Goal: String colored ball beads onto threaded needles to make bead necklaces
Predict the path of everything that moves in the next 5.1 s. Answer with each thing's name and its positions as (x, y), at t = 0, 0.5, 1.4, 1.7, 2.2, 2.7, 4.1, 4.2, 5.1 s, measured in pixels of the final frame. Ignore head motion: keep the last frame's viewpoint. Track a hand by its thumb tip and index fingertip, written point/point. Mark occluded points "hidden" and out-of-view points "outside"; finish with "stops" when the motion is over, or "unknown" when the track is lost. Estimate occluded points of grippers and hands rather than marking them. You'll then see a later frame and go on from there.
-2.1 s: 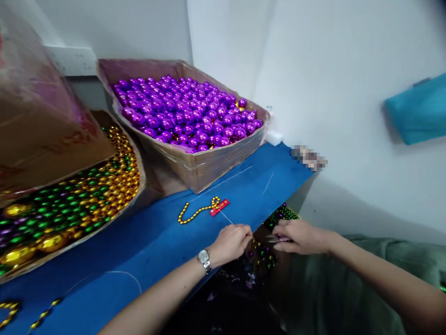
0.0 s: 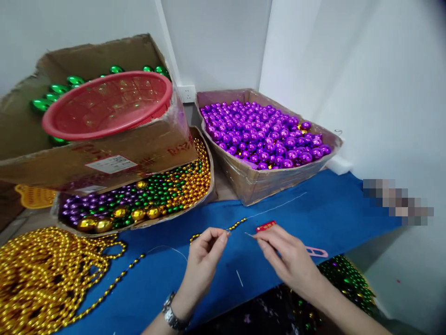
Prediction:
short gold bead strand on thread: (222, 231) (217, 233) (218, 232) (218, 233) (228, 231) (251, 206) (277, 216) stops
long beading needle: (254, 237) (238, 242) (237, 243) (234, 244) (244, 281) (276, 132) (208, 223) stops
small green bead: hidden hidden hidden hidden hidden hidden hidden (175, 202) (169, 208)
left hand: (228, 236)/(228, 239) (223, 242)/(225, 246) (223, 243)/(227, 245) (224, 242)/(226, 243) (220, 231)/(221, 238) (212, 216)/(211, 222) (179, 202)/(182, 201) (174, 200)/(181, 197) (167, 208)/(172, 203)
right hand: (261, 242)/(252, 238) (245, 249)/(235, 242) (242, 250)/(232, 245) (240, 251)/(230, 246) (231, 255)/(222, 246) (253, 162)/(246, 168) (221, 234)/(211, 233) stops

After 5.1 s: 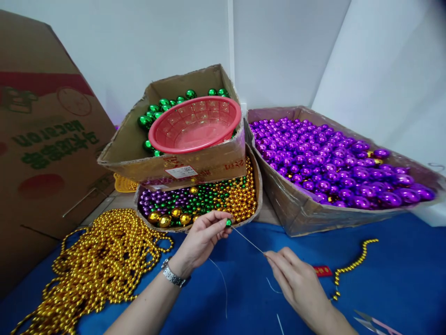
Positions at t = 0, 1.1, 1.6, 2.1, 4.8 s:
small green bead: (229, 222) (259, 256) (261, 255) (262, 255) hidden
left hand: (228, 222)/(231, 217) (218, 218)/(223, 209) (218, 220)/(224, 213) (218, 219)/(226, 213) (159, 130)/(158, 129)

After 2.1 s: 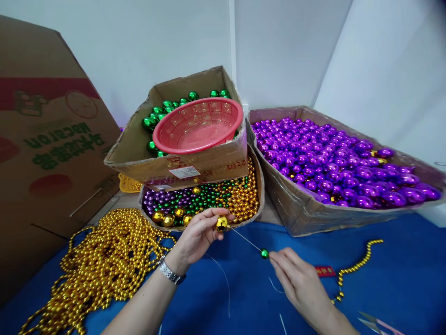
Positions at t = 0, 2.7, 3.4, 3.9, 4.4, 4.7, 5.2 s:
red plastic basket: (199, 126) (192, 121) (306, 99) (290, 123) stops
cardboard box of green balls: (187, 132) (187, 132) (187, 132) (187, 132) (181, 130) (178, 131) (181, 127)
left hand: (220, 217)/(229, 212) (163, 131)/(162, 130) (287, 106)/(283, 104) (295, 142)/(287, 134) (144, 164)/(158, 168) (158, 157)/(152, 160) (168, 177)/(158, 176)

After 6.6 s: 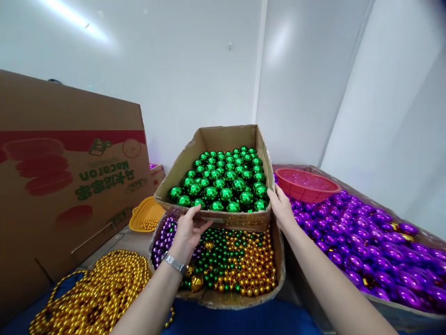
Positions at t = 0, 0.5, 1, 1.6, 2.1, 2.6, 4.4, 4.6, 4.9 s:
long beading needle: hidden hidden hidden hidden outside outside hidden hidden (343, 317)
left hand: (201, 208)/(198, 211) (200, 205)/(197, 205) (199, 200)/(200, 203) (195, 206)/(198, 207) (201, 214)/(203, 215) (238, 282)/(229, 257) (311, 218)/(311, 210) (306, 217)/(307, 215) (308, 240)/(310, 236)
right hand: (270, 192)/(271, 181) (271, 191)/(270, 179) (274, 184)/(278, 178) (285, 199)/(287, 187) (314, 309)/(302, 285) outside unknown

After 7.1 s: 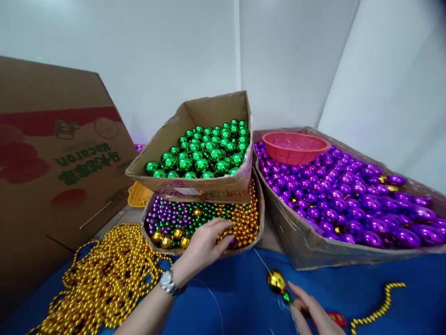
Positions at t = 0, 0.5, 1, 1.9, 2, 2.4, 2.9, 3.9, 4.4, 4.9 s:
long beading needle: (268, 270) (265, 267) (263, 263) (255, 279) (256, 280) (257, 276) (260, 275) (266, 273) (262, 273) (258, 273)
small green bead: (286, 297) (283, 295) (281, 293) (276, 309) (276, 309) (276, 303) (279, 300) (283, 301) (280, 303) (276, 300)
large gold bead: (276, 282) (274, 279) (271, 276) (264, 292) (264, 292) (265, 287) (268, 286) (273, 285) (271, 287) (266, 286)
large green ball bead: hidden hidden (226, 213) (236, 244) (237, 245) (246, 255) (252, 257) (226, 242) (214, 236) (214, 236)
left hand: (231, 237)/(236, 225) (210, 168)/(208, 159) (216, 205)/(223, 191) (234, 242)/(231, 225) (236, 244)/(233, 226) (246, 257)/(239, 237) (254, 264)/(257, 251) (208, 213)/(206, 215) (195, 208)/(194, 213) (201, 215)/(199, 213)

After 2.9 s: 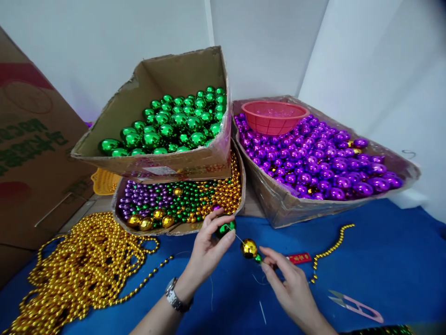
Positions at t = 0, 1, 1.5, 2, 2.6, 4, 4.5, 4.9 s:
long beading needle: (241, 241) (247, 238) (243, 239) (240, 240) (231, 241) (241, 246) (240, 247) (243, 250)
small green bead: (258, 258) (262, 258) (259, 260) (255, 259) (249, 259) hidden hidden hidden
large gold bead: (249, 248) (253, 247) (251, 249) (247, 249) (238, 249) (255, 276) (254, 275) (251, 275)
large green ball bead: (226, 227) (197, 217) (183, 213) (183, 213) hidden (204, 213) (203, 214) (216, 230)
small purple bead: hidden hidden hidden hidden (213, 220) (260, 288) (257, 286) (251, 285)
left hand: (234, 233)/(236, 222) (186, 192)/(185, 195) (170, 190)/(171, 195) (178, 196)/(177, 194) (212, 218)/(213, 216) (209, 217)/(211, 205) (205, 213)/(206, 200) (226, 240)/(224, 214)
right hand: (267, 266)/(261, 251) (269, 268)/(266, 250) (265, 269)/(264, 250) (261, 269)/(258, 251) (259, 267)/(252, 250) (256, 268)/(246, 256) (258, 267)/(248, 257) (255, 263)/(247, 259)

